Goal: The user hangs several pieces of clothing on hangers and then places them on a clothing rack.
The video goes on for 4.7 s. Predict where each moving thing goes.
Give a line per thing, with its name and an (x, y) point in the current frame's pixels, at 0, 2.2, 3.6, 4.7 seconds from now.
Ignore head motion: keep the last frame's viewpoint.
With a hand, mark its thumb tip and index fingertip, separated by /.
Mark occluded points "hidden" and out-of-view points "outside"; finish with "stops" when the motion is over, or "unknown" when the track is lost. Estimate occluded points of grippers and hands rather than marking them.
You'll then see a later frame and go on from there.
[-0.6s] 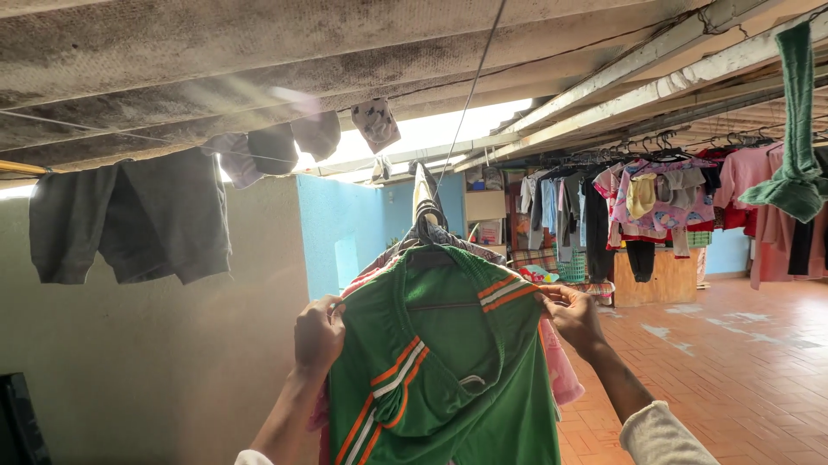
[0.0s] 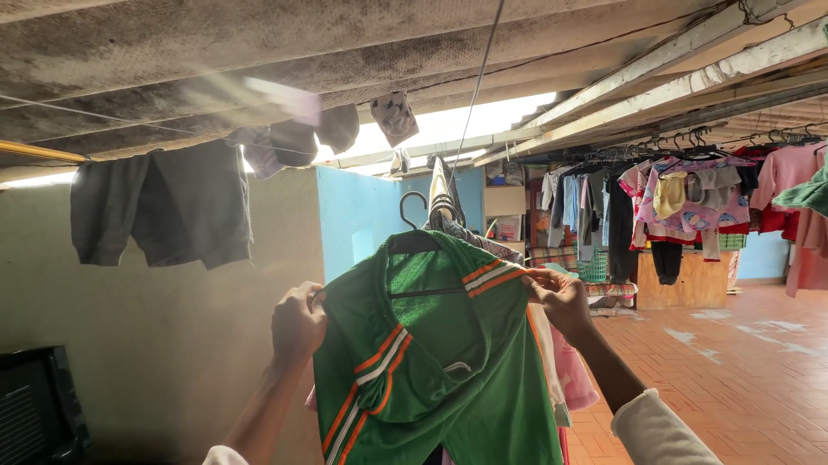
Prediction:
green orange-striped garment on a black hanger: (433, 349) outside outside outside
left hand: (320, 294)/(319, 287) outside outside outside
right hand: (527, 277)/(522, 273) outside unknown

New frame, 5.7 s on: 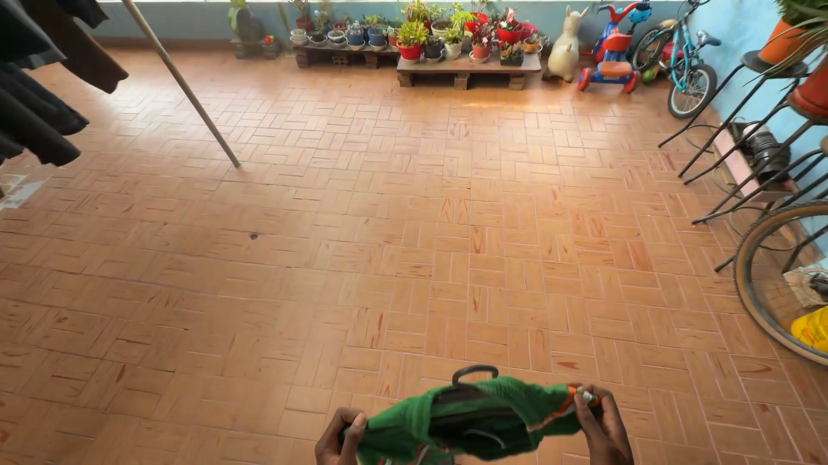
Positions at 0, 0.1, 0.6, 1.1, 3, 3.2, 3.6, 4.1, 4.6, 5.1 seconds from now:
green orange-striped garment on a black hanger: (466, 426) (459, 376) (439, 253) (418, 177) (290, 94) (277, 78) (233, 17) outside outside outside
left hand: (362, 415)/(363, 425) (364, 368)/(366, 375) (362, 241)/(362, 247) (356, 196)/(354, 201) unknown
right hand: (582, 399)/(575, 392) (567, 349)/(561, 343) (522, 244)/(518, 242) (476, 144)/(474, 144) (297, 75)/(290, 70) (284, 62)/(275, 57) outside outside outside outside

